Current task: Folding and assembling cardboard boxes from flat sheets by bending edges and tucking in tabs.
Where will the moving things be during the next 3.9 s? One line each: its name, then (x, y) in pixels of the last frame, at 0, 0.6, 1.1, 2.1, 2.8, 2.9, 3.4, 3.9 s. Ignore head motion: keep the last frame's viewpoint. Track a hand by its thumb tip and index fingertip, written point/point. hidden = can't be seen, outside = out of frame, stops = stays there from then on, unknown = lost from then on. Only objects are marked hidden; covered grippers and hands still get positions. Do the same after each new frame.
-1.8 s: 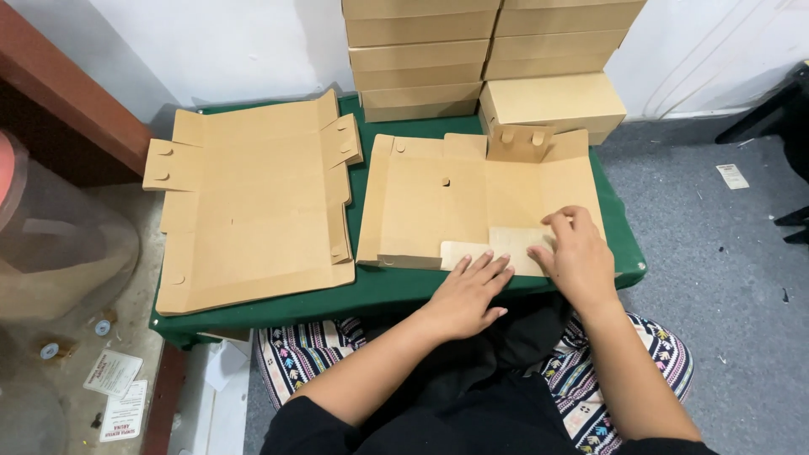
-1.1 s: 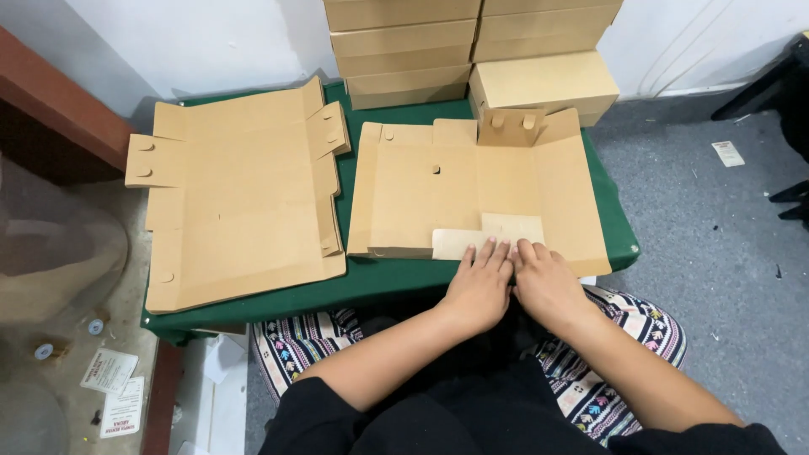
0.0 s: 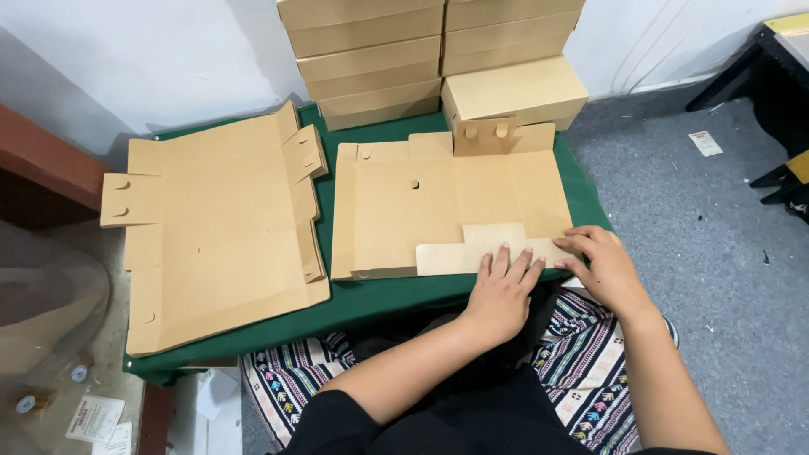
brown cardboard box blank with a small punched hole: (455, 202) (454, 205) (465, 233) (519, 277) (505, 259) (502, 245) (503, 206) (496, 236)
left hand: (525, 300)/(540, 262) (513, 306)/(539, 266) (514, 341)/(541, 313) (460, 346)/(457, 331) (439, 314)/(435, 313) (422, 287)/(419, 285) (371, 252)/(377, 230) (415, 369)/(415, 289)
right hand: (557, 261)/(555, 244) (557, 271)/(562, 236) (518, 192)/(520, 146) (561, 229)/(576, 192) (540, 178)/(544, 159) (556, 170)/(562, 150) (579, 221)/(595, 210) (586, 256)/(688, 249)

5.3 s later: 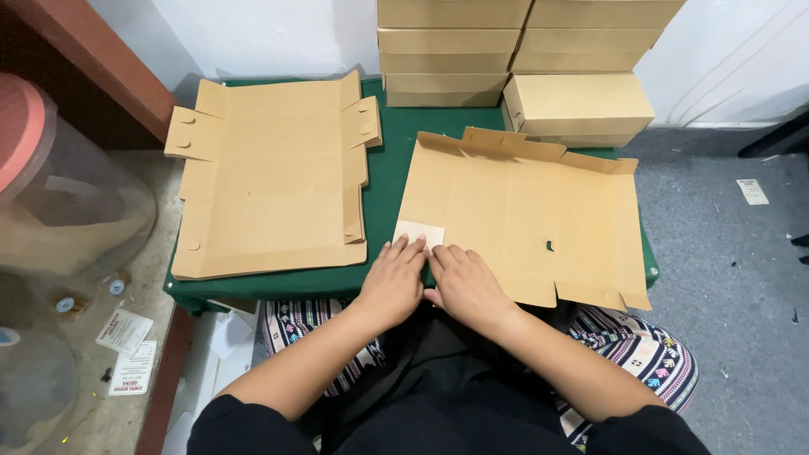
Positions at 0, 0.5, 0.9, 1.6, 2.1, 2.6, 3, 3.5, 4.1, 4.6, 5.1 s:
left hand: (417, 279)/(426, 254) (427, 269)/(426, 251) (417, 262)/(426, 249) (456, 273)/(468, 249) (450, 285)/(465, 254) (463, 295)/(467, 257) (457, 292)/(467, 256) (483, 285)/(504, 267) (491, 287)/(510, 251) (498, 290)/(511, 260) (501, 292)/(510, 262)
right hand: (426, 296)/(430, 259) (441, 285)/(436, 260) (461, 324)/(450, 258) (486, 236)/(499, 214) (479, 251)/(477, 243) (477, 256)/(482, 233) (494, 315)/(495, 243) (531, 260)/(529, 239) (524, 273)/(521, 265) (523, 283)/(516, 261) (572, 292)/(565, 271)

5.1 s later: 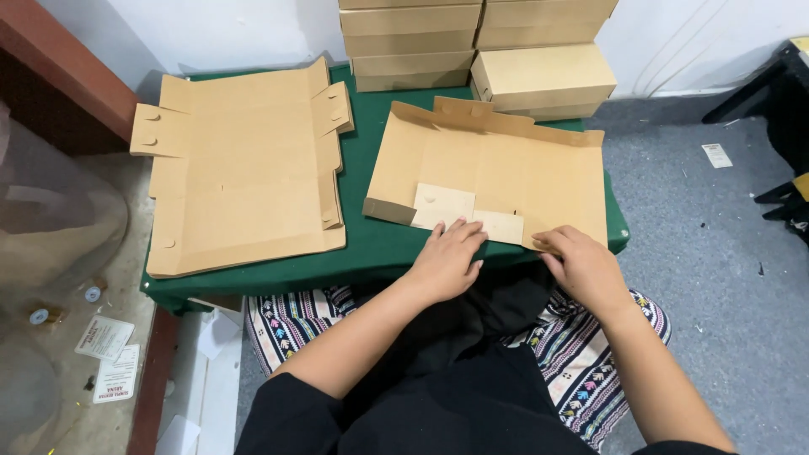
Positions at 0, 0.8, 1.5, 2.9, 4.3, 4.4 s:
left hand: (477, 266)/(484, 236) (510, 261)/(521, 241) (513, 265)/(525, 239) (536, 251)/(551, 243) (523, 275)/(535, 239) (521, 275)/(534, 238)
right hand: (545, 259)/(537, 240) (535, 241)/(537, 236) (540, 252)/(536, 253) (570, 249)/(566, 248) (578, 244)/(567, 250) (572, 247)/(565, 246)

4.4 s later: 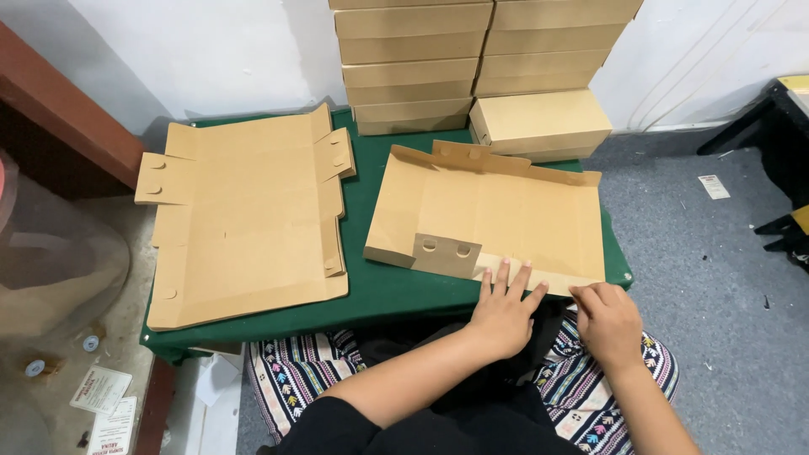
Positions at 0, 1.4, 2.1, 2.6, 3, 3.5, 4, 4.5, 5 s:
left hand: (530, 324)/(542, 285) (460, 312)/(466, 280) (370, 264)/(370, 262) (380, 247)/(372, 248) (420, 258)/(417, 259) (424, 251)/(425, 255) (418, 253)/(425, 247) (422, 257)/(428, 246) (425, 257)/(426, 249)
right hand: (581, 293)/(574, 291) (479, 296)/(468, 269) (423, 253)/(428, 234) (456, 252)/(441, 259) (429, 265)/(419, 271) (431, 261)/(427, 259) stops

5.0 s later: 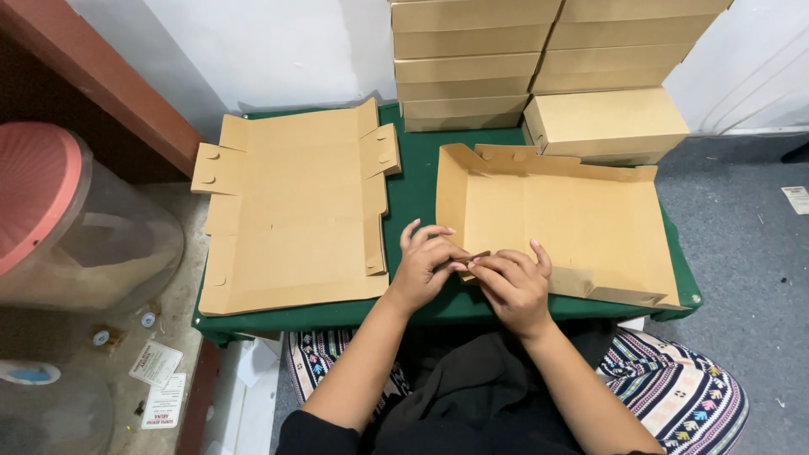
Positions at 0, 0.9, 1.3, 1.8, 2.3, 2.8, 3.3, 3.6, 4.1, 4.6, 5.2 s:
brown cardboard box blank with a small punched hole: (547, 227) (550, 220) (547, 220) (542, 227) (542, 225) (549, 232) (534, 234) (541, 232) (522, 226) (509, 228) (508, 231)
left hand: (469, 267)/(470, 259) (467, 270)/(469, 263) (469, 272)/(471, 266) (469, 270)/(460, 274) (471, 267)/(466, 269) (479, 311)/(475, 281) (447, 281)/(445, 280) (462, 285)/(464, 276) (459, 306)/(465, 302) (494, 297)/(494, 282) (496, 292)/(493, 293)
right hand: (474, 270)/(472, 269) (475, 269)/(474, 272) (480, 264)/(476, 259) (473, 279)/(474, 283) (484, 282)/(479, 289) (491, 278)/(492, 278) (569, 314)/(573, 285) (567, 299)/(568, 293) (540, 291)/(531, 289) (524, 302)/(513, 299) (503, 308)/(504, 296)

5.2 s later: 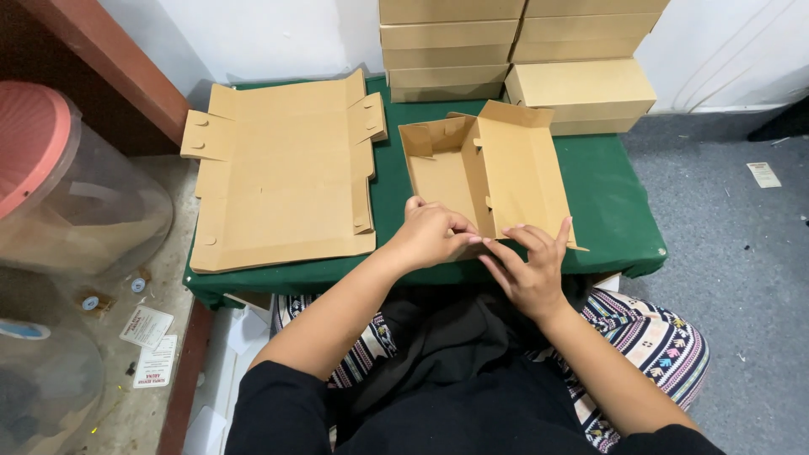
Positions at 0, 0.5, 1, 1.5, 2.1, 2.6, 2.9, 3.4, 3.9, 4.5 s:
left hand: (479, 239)/(477, 241) (478, 231)/(474, 240) (475, 231)/(467, 236) (474, 240)/(469, 239) (475, 233)/(477, 230) (482, 214)/(487, 212) (481, 213)/(484, 211) (483, 212)/(484, 213) (483, 216)/(486, 216) (481, 224)/(483, 224)
right hand: (486, 254)/(487, 240) (489, 250)/(489, 242) (490, 248)/(489, 239) (487, 251)/(484, 244) (485, 244)/(491, 251) (496, 227)/(496, 230) (494, 231)/(493, 233) stops

